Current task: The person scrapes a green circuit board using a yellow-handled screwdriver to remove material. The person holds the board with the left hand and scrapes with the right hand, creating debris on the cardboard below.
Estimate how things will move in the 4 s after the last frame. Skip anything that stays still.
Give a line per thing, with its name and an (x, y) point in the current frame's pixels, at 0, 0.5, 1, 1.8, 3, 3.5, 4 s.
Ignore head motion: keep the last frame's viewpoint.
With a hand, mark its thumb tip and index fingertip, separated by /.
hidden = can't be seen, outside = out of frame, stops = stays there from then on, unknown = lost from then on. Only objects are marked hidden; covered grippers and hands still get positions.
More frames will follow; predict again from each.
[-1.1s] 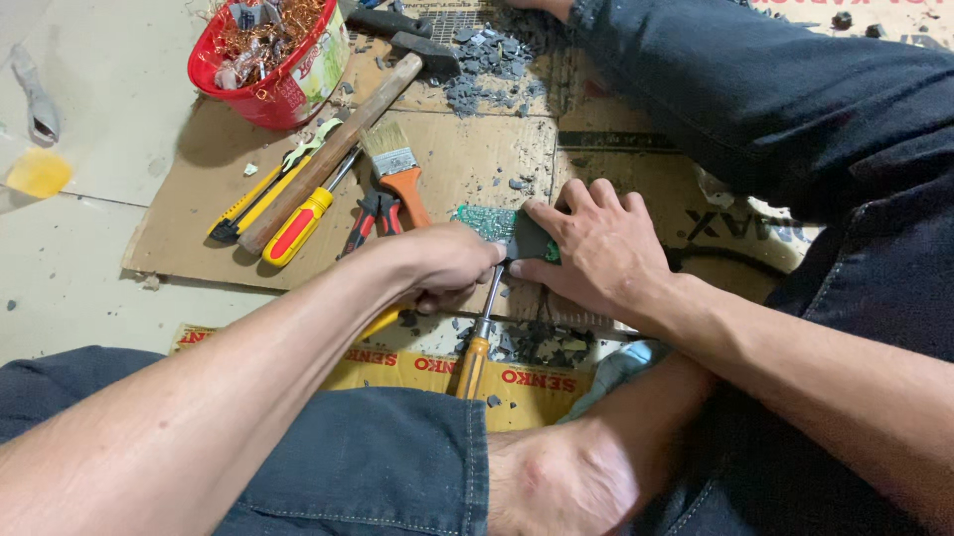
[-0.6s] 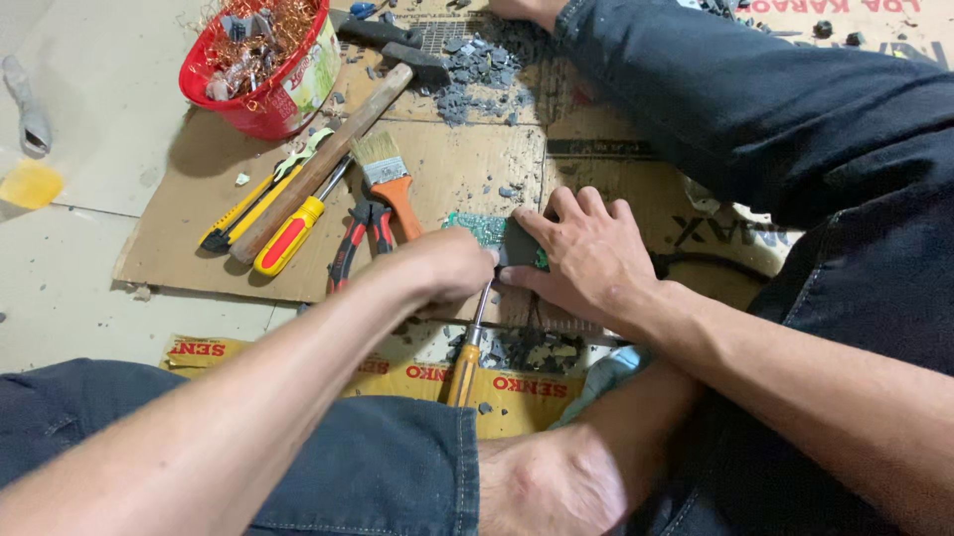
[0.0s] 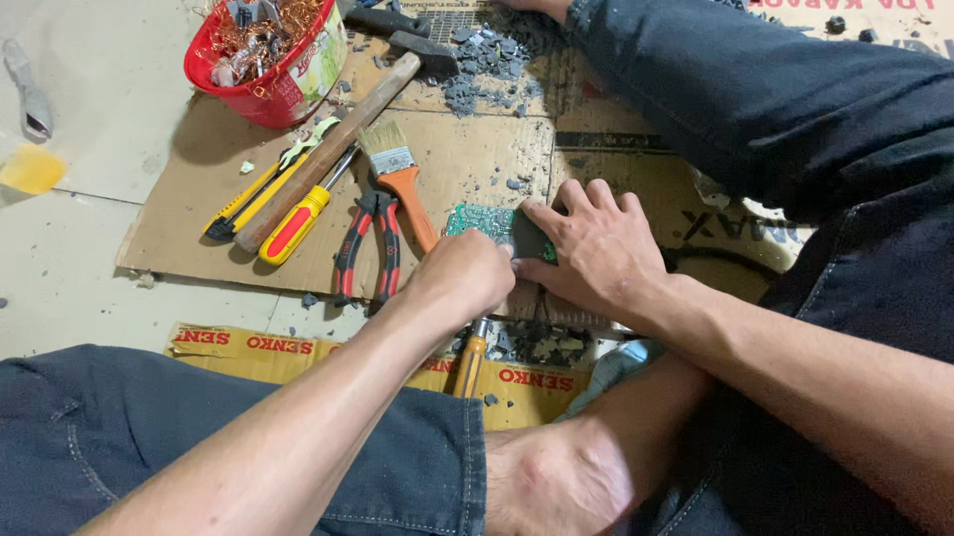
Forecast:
yellow-handled scraping tool: hidden (462, 364) (504, 344) (421, 403) (330, 392) (487, 253) (489, 252)
left hand: (512, 255)/(490, 275) (514, 253)/(522, 261) (531, 218)/(545, 228) (494, 283)/(488, 276) (485, 268)/(467, 289) (492, 276)/(477, 300) (493, 264)/(481, 289)
right hand: (515, 270)/(528, 211) (520, 268)/(531, 210) (529, 269)/(541, 225) (549, 202)/(559, 212) (517, 262)/(555, 215) stops

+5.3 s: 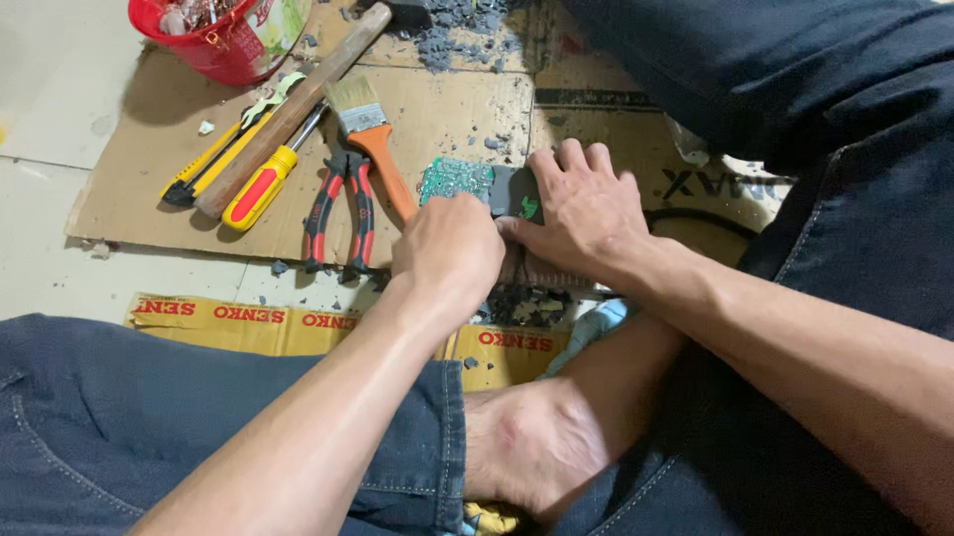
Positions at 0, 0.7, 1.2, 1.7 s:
yellow-handled scraping tool: hidden (475, 329) (475, 313) (476, 302)
left hand: (489, 215)/(473, 237) (502, 214)/(517, 225) (505, 212)/(518, 218) (504, 190)/(521, 204)

